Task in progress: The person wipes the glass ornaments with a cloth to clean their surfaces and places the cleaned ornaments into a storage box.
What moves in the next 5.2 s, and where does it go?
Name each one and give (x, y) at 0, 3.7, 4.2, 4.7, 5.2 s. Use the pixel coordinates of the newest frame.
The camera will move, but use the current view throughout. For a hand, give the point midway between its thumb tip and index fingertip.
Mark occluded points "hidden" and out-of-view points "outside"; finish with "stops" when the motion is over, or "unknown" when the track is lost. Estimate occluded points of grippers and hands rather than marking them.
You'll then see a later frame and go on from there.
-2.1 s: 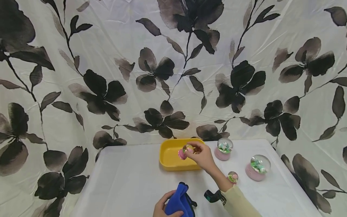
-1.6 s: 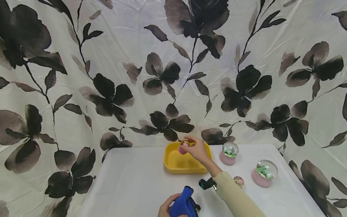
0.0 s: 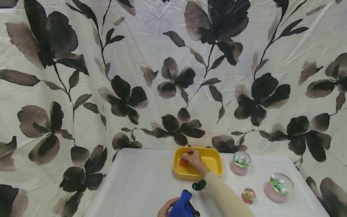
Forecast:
right hand: (179, 153) (242, 187) (239, 188) (239, 189) (240, 191)

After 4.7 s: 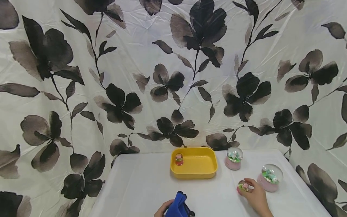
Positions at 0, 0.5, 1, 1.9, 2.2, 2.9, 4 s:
blue cleaning cloth: (178, 207) (181, 210) (183, 211) (186, 202) (189, 200) (190, 195) (188, 200)
small glass globe with pink base: (243, 187) (243, 186) (240, 182) (217, 183) (212, 185) (199, 192) (193, 196)
left hand: (171, 206) (175, 206) (178, 206) (179, 190) (181, 187) (185, 186) (183, 192)
right hand: (234, 183) (235, 185) (231, 182) (212, 183) (209, 185) (195, 190) (192, 193)

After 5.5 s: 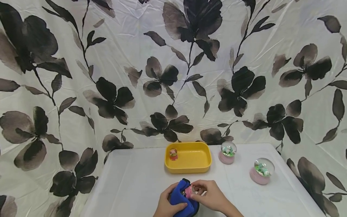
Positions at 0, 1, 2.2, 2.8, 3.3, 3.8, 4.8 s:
blue cleaning cloth: (182, 199) (183, 198) (181, 197) (177, 191) (177, 194) (177, 199) (177, 198)

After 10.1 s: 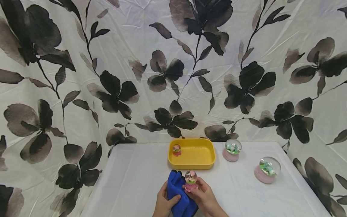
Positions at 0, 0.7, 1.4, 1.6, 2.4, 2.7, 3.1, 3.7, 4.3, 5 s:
small glass globe with pink base: (191, 181) (194, 187) (189, 191) (189, 191) (189, 190) (188, 191) (190, 193) (191, 191) (191, 192) (193, 194)
left hand: (172, 184) (175, 184) (178, 186) (179, 187) (178, 187) (178, 187) (180, 188) (181, 187) (182, 187) (183, 189)
right hand: (184, 180) (185, 184) (184, 190) (184, 190) (185, 187) (184, 190) (185, 189) (188, 189) (189, 189) (190, 191)

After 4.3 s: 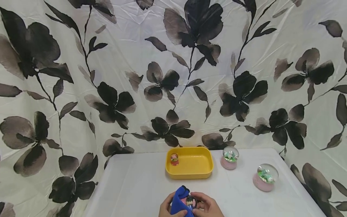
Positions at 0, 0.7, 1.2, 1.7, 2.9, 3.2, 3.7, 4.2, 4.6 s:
blue cleaning cloth: (181, 203) (183, 208) (185, 208) (183, 210) outside outside outside stops
small glass globe with pink base: (189, 201) (191, 203) (193, 203) (190, 204) (196, 207) (195, 207) (198, 197) (199, 185) (196, 172)
left hand: (179, 197) (181, 199) (182, 199) (180, 201) (186, 206) (183, 207) (180, 206) stops
right hand: (186, 199) (187, 201) (189, 201) (186, 203) (192, 202) (190, 201) (194, 191) (193, 178) (189, 167)

